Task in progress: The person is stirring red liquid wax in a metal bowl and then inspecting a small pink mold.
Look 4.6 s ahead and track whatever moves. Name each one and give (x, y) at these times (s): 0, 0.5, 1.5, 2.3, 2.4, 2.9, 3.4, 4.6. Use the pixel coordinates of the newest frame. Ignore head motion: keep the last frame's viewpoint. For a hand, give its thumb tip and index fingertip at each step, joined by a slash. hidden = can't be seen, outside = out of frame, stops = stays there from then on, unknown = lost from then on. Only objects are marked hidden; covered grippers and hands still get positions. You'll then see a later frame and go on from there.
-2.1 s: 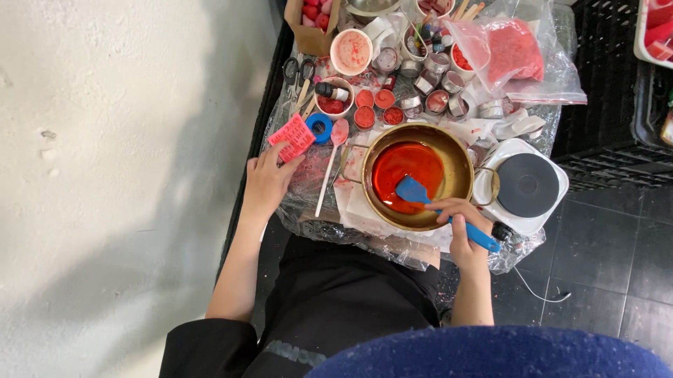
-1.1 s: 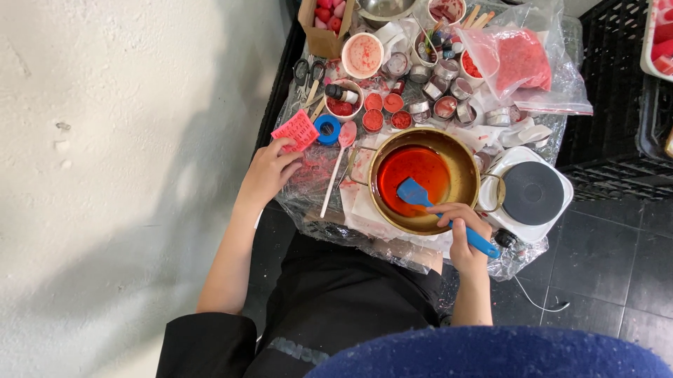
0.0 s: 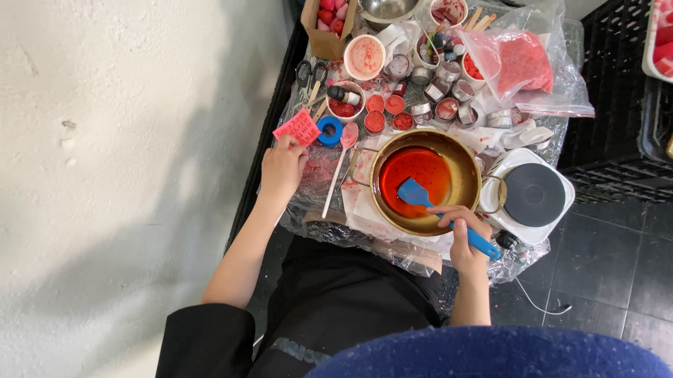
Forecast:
left hand: (305, 158)/(303, 156) (300, 161)/(301, 153) (326, 162)/(324, 158) (390, 180)/(396, 177) (393, 180)/(394, 169) (370, 171)/(372, 166) (325, 166)/(326, 155) (319, 168)/(317, 167)

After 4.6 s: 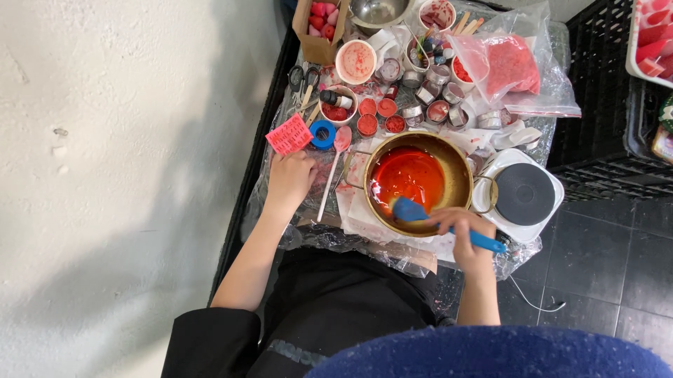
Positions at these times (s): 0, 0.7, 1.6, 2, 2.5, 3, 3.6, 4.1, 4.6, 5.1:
blue silicone spatula: (448, 225) (442, 229) (441, 227) (440, 228) (438, 228) (440, 230) (435, 222) stops
left hand: (315, 172)/(313, 170) (318, 156)/(308, 135) (321, 149)/(316, 153) (320, 154)/(319, 150) (363, 164)/(358, 161) (377, 193)/(374, 189) (320, 163)/(319, 154) (323, 156)/(319, 154) (325, 157)/(320, 154) (390, 183)/(389, 178)
right hand: (459, 216)/(442, 230) (448, 221)/(435, 236) (449, 219)/(435, 232) (448, 220)/(434, 234) (446, 221)/(432, 234) (450, 223)/(434, 236) (438, 219)/(428, 225) stops

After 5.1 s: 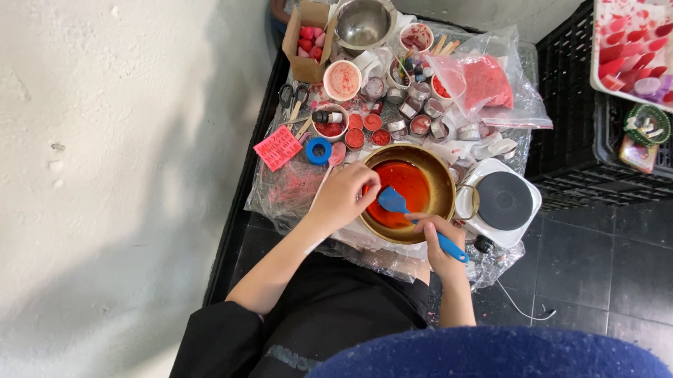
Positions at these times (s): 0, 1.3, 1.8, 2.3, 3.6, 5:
left hand: (376, 189)/(375, 184) (276, 180)/(272, 174) (278, 178)/(275, 176) (285, 178)/(281, 178) (364, 182)/(353, 181) (305, 183)/(301, 180)

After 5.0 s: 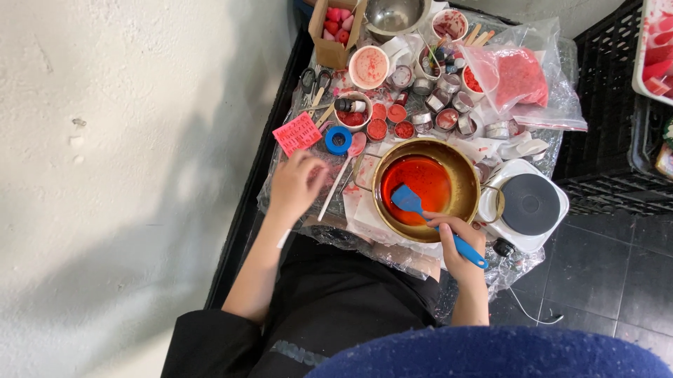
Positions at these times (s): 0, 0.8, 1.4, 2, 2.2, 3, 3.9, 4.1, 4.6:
blue silicone spatula: (439, 226) (438, 227) (435, 226) (436, 227) (434, 227) (440, 222) (432, 223) (423, 224) (424, 222)
pink silicone mold: (297, 134) (300, 133) (290, 132) (294, 151) (289, 156) (303, 174) (310, 171) (348, 171) (415, 200)
left hand: (322, 172)/(319, 168) (308, 149)/(295, 122) (286, 143)/(282, 130) (287, 157)/(291, 156) (285, 163)/(282, 155) (312, 184)/(302, 155) (308, 162)/(303, 148) (341, 159)/(339, 148) (405, 202)/(407, 197)
right hand: (443, 223)/(433, 221) (441, 222)/(432, 222) (438, 224)/(429, 222) (438, 225)/(431, 223) (437, 225)/(430, 223) (432, 223)/(435, 220) (414, 242)/(425, 224) (411, 253)/(416, 215) (438, 210)/(434, 194)

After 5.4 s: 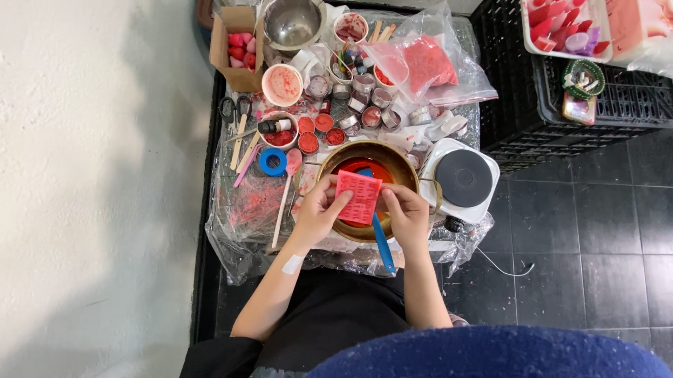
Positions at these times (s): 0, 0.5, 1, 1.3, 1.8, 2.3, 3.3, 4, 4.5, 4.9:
pink silicone mold: (356, 197) (353, 194) (354, 193) (344, 188) (349, 190) (346, 189) (346, 192) (349, 197) stops
left hand: (348, 194)/(350, 186) (344, 193)/(346, 180) (347, 195)/(346, 181) (338, 191)/(336, 177) (344, 193)/(342, 179) (340, 191)/(338, 171) (339, 193)/(339, 175) (360, 207)/(357, 197) stops
right hand: (385, 192)/(379, 186) (384, 194)/(381, 178) (384, 192)/(384, 186) (381, 193)/(382, 186) (374, 198)/(376, 189) (388, 192)/(380, 188) (381, 197)/(376, 192) (368, 201)/(364, 198) stops

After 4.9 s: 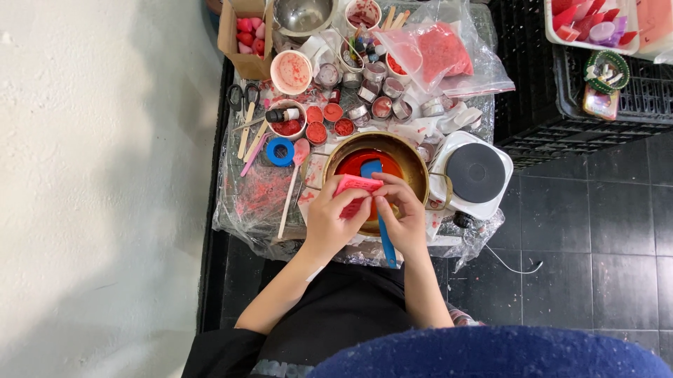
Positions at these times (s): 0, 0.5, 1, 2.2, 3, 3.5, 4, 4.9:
pink silicone mold: (357, 193) (358, 198) (355, 192) (361, 192) (360, 197) (359, 198) (359, 196) (343, 183)
left hand: (369, 201)/(365, 193) (369, 202)/(368, 195) (367, 198)/(362, 191) (370, 203)/(368, 195) (373, 209)/(368, 197) (368, 208)/(366, 200) (368, 206)/(364, 200) (346, 192)/(343, 173)

